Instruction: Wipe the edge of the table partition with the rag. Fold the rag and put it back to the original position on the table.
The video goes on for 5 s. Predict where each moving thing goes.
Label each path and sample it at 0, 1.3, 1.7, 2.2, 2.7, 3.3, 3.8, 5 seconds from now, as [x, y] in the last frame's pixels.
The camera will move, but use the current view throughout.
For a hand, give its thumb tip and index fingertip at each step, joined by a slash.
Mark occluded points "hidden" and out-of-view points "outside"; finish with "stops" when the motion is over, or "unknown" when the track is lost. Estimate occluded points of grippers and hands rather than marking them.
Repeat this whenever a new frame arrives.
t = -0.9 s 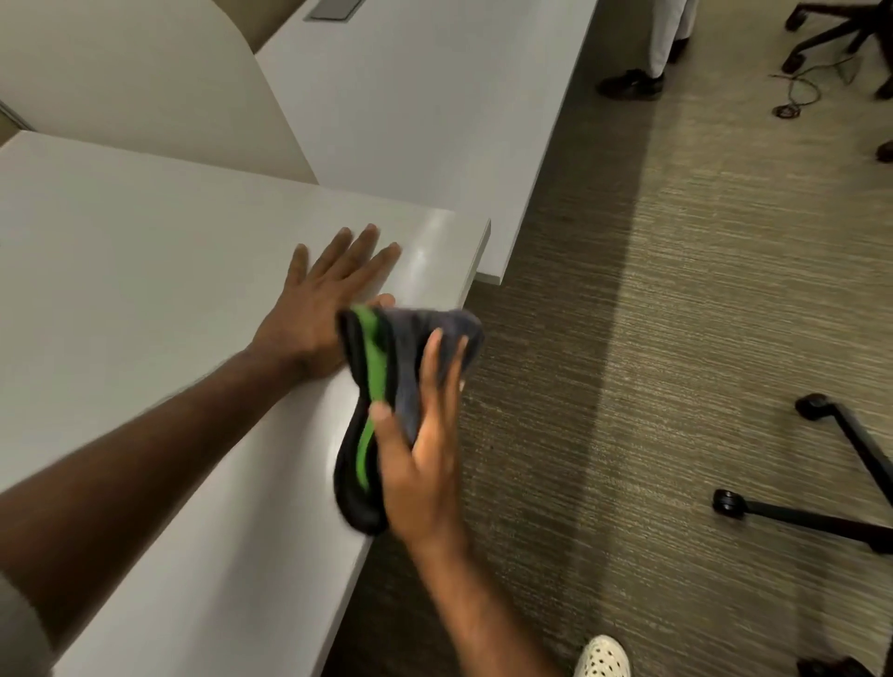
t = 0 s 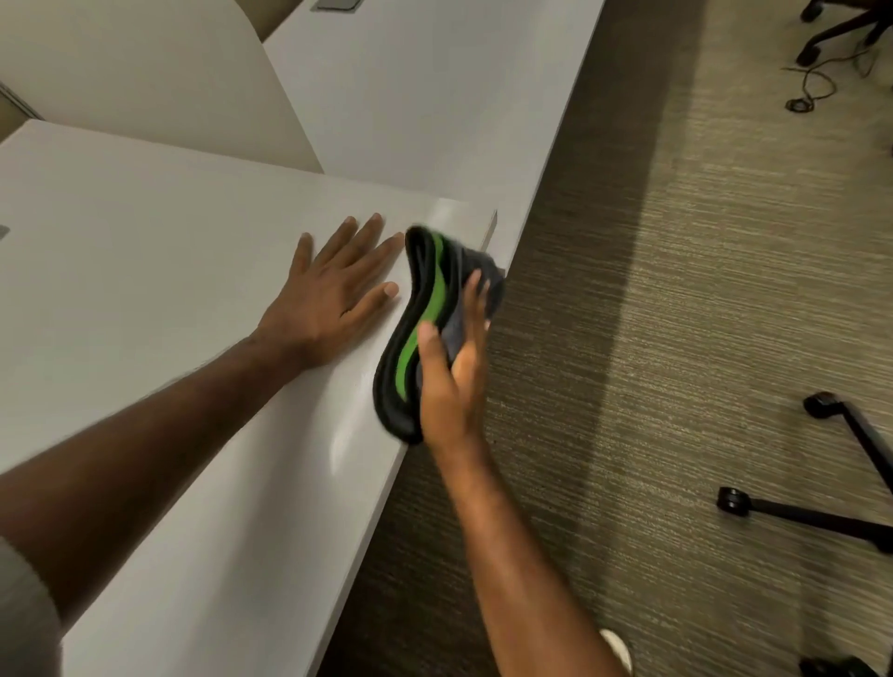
gray and green rag with black trim: [435, 329] [465, 245] [485, 221] [475, 58] [265, 43] [32, 4] [18, 89] outside
left hand: [389, 281]/[398, 232] [383, 277]/[394, 227] [384, 281]/[393, 227] [383, 273]/[390, 223] [144, 100]/[230, 108] outside outside outside
right hand: [425, 318]/[480, 272] [456, 234]/[506, 197] [492, 198]/[509, 171] outside/[476, 28] outside outside/[114, 41] [158, 105]/[122, 83] [49, 42]/[13, 27]

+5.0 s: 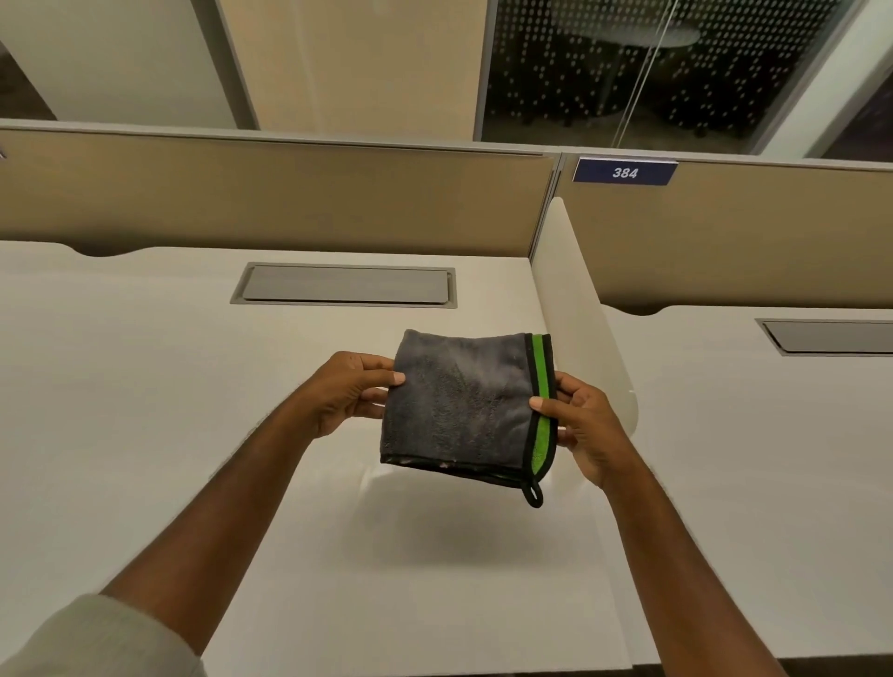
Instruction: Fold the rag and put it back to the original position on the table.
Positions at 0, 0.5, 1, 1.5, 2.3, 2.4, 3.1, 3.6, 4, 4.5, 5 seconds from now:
gray and green rag with black trim: [467, 408] [456, 393] [445, 373] [432, 357] [452, 328] [460, 317] [497, 259] [497, 283] [497, 280] [492, 270] [492, 270]
left hand: [402, 376]/[409, 375] [449, 366]/[443, 344] [455, 351]/[440, 344] [414, 337]/[417, 334] [430, 317]/[433, 309] [440, 305]/[441, 299] [485, 253]/[477, 256] [489, 272]/[474, 281] [477, 265]/[468, 277] [461, 244]/[450, 212] [440, 184]/[423, 136]
right hand: [529, 399]/[528, 377] [471, 379]/[481, 350] [475, 361]/[458, 343] [474, 341]/[463, 349] [479, 332]/[483, 306] [489, 322]/[492, 296] [516, 265]/[515, 252] [517, 276]/[516, 273] [513, 275]/[520, 268] [480, 246]/[502, 214] [481, 185]/[506, 144]

